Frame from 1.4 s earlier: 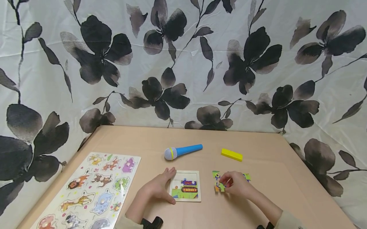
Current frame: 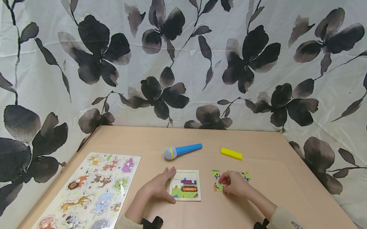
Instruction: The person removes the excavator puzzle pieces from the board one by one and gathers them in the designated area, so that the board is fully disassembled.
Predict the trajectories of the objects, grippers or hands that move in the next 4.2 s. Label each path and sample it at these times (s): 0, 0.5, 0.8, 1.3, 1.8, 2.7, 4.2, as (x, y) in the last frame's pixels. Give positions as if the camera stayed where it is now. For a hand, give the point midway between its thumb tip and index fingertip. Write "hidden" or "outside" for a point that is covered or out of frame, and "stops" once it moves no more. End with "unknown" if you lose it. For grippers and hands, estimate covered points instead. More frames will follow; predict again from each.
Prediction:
right hand: (221, 188) (220, 186) (214, 186) (200, 183) (190, 182) (183, 186) (183, 186)

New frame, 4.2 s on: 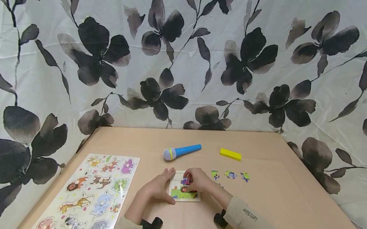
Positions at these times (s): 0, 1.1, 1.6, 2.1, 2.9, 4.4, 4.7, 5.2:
purple and red puzzle piece: (185, 184) (191, 183) (200, 181) (210, 183) (230, 186) stops
right hand: (183, 187) (190, 185) (199, 183) (208, 185) (229, 188) (232, 187) (225, 185) (207, 182)

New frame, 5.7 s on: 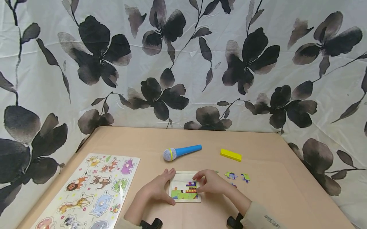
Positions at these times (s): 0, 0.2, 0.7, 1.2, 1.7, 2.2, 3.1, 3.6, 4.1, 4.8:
purple striped puzzle piece: (192, 185) (192, 185) (192, 185) (191, 184) (192, 184) (192, 184) (205, 180) (219, 180) (234, 184) (248, 188)
right hand: (193, 187) (191, 187) (189, 188) (190, 188) (189, 188) (190, 187) (205, 183) (219, 183) (234, 187) (249, 191)

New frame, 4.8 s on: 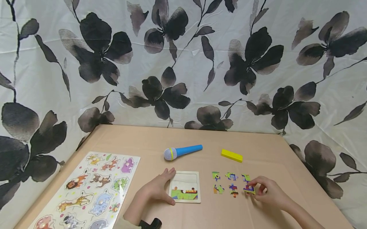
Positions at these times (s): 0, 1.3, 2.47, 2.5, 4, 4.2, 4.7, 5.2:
right hand: (249, 193) (248, 193) (219, 192) (218, 192) (177, 197) stops

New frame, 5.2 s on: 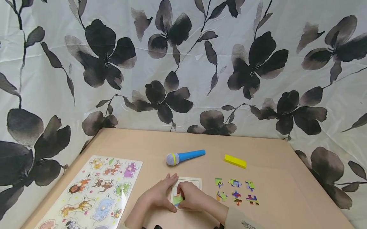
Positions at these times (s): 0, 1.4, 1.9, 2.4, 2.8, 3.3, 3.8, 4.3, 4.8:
green and blue corner puzzle piece: (178, 200) (178, 199) (184, 198) (198, 200) (211, 203) (221, 209) (223, 212) stops
right hand: (177, 202) (178, 201) (184, 199) (198, 201) (210, 204) (220, 212) (221, 215) (221, 214) (212, 208)

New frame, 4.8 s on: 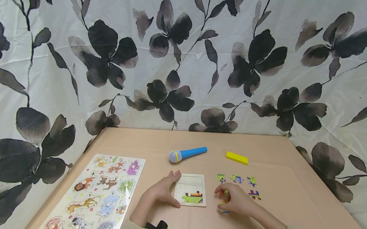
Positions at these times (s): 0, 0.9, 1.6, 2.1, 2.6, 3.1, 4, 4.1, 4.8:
green edge puzzle piece: (189, 198) (189, 198) (189, 198) (189, 198) (189, 197) (189, 198) (195, 197) (198, 198) (226, 201)
right hand: (215, 203) (190, 200) (187, 201) (187, 202) (187, 202) (189, 200) (196, 197) (199, 198) (227, 202)

